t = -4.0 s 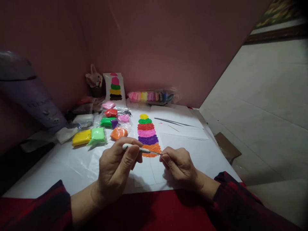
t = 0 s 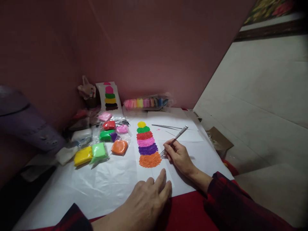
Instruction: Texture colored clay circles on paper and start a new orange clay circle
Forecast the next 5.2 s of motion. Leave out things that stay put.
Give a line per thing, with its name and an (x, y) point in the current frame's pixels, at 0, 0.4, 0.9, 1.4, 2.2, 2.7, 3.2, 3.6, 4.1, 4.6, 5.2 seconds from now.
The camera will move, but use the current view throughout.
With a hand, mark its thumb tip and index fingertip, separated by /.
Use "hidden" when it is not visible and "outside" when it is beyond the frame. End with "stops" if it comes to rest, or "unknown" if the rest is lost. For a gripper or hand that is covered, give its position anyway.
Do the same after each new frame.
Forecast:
white sculpting tool with metal tip: (176, 139) (175, 135) (175, 132) (174, 133) (157, 131) stops
thin metal needle: (170, 133) (170, 133) (170, 133) (170, 133) (170, 133) (170, 136) (155, 138) (150, 139) (147, 140) (148, 141) (149, 143)
left hand: (161, 198)/(169, 182) (164, 198)/(169, 180) (167, 196)/(171, 180) (170, 195)/(172, 180) (171, 192)/(171, 185) (173, 199)/(173, 191) (172, 193)/(175, 184) (174, 195)/(170, 182) stops
right hand: (165, 145)/(166, 147) (168, 133)/(168, 140) (168, 132)/(165, 139) (167, 132)/(164, 138) (171, 135)/(170, 137) (175, 135)/(171, 136) (157, 134)/(156, 137) (151, 136)/(148, 139) (149, 139)/(144, 139) (150, 140)/(145, 141) (150, 141)/(146, 144)

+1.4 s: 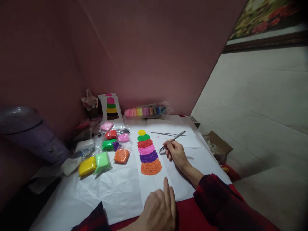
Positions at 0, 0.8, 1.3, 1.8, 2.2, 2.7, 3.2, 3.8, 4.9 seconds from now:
white sculpting tool with metal tip: (173, 140) (157, 139) stops
thin metal needle: (170, 140) (170, 140) (170, 143) (156, 145) (150, 147) (148, 148) (149, 149) (149, 151) (152, 157)
left hand: (172, 202)/(173, 187) (173, 199)/(172, 192) (175, 206)/(174, 198) (174, 200)/(176, 191) (176, 202)/(171, 189) (176, 202)/(171, 188) (176, 203)/(170, 188) (176, 203)/(171, 188) (178, 205)/(172, 188)
right hand: (167, 140)/(164, 145) (170, 142)/(170, 144) (174, 142)/(170, 143) (157, 142)/(157, 145) (152, 144)/(148, 147) (150, 147)/(145, 147) (150, 148)/(146, 149) (151, 149)/(147, 152) (153, 154)/(152, 159)

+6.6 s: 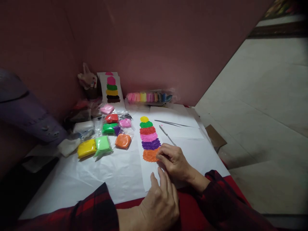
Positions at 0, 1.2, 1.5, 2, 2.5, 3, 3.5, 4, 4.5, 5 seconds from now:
thin metal needle: (157, 156) (157, 155) (157, 154) (156, 154) (156, 152) (156, 149) (157, 146) (156, 144) (155, 141) (154, 140)
right hand: (159, 154)/(161, 162) (159, 153)/(162, 160) (158, 153)/(162, 160) (158, 153)/(159, 159) (157, 150)/(159, 157) (158, 147)/(158, 154) (158, 144)/(158, 150) (157, 142)/(156, 147) (156, 139)/(154, 143) (156, 139)/(153, 142)

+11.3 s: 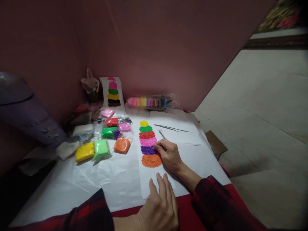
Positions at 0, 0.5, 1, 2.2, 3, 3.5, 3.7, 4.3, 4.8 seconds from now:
thin metal needle: (154, 146) (154, 148) (155, 149) (155, 152) (154, 156) (154, 160) (158, 156) (162, 153) (165, 149)
left hand: (178, 199)/(172, 182) (179, 200)/(173, 183) (178, 200)/(172, 183) (178, 200)/(173, 183) (179, 201)/(173, 184) (178, 201)/(172, 184) (177, 200)/(173, 182) (177, 198)/(172, 183) (184, 203)/(181, 197)
right hand: (155, 144)/(154, 150) (156, 145)/(156, 151) (156, 145)/(157, 153) (156, 149)/(158, 157) (155, 154)/(157, 162) (154, 158)/(158, 166) (158, 153)/(161, 161) (162, 148)/(164, 156) (167, 142)/(168, 151)

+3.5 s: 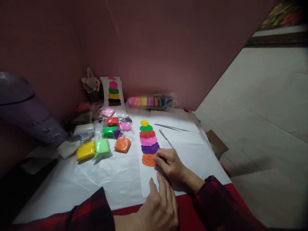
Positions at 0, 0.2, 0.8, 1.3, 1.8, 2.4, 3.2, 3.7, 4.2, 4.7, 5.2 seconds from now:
thin metal needle: (154, 160) (158, 156) (162, 153) (165, 149) (173, 137) (174, 137) hidden hidden hidden hidden hidden
left hand: (178, 200)/(173, 183) (177, 199)/(173, 182) (177, 197)/(172, 182) (184, 202)/(181, 196) (181, 200)/(177, 200) (181, 200)/(178, 199) (182, 206)/(178, 200) (172, 196)/(172, 189) (174, 195)/(173, 186) stops
right hand: (155, 158)/(159, 165) (158, 153)/(161, 160) (162, 147)/(164, 155) (167, 142)/(168, 150) (176, 136)/(172, 134) (166, 142)/(162, 142) (167, 140)/(164, 139) (168, 141)/(169, 144) stops

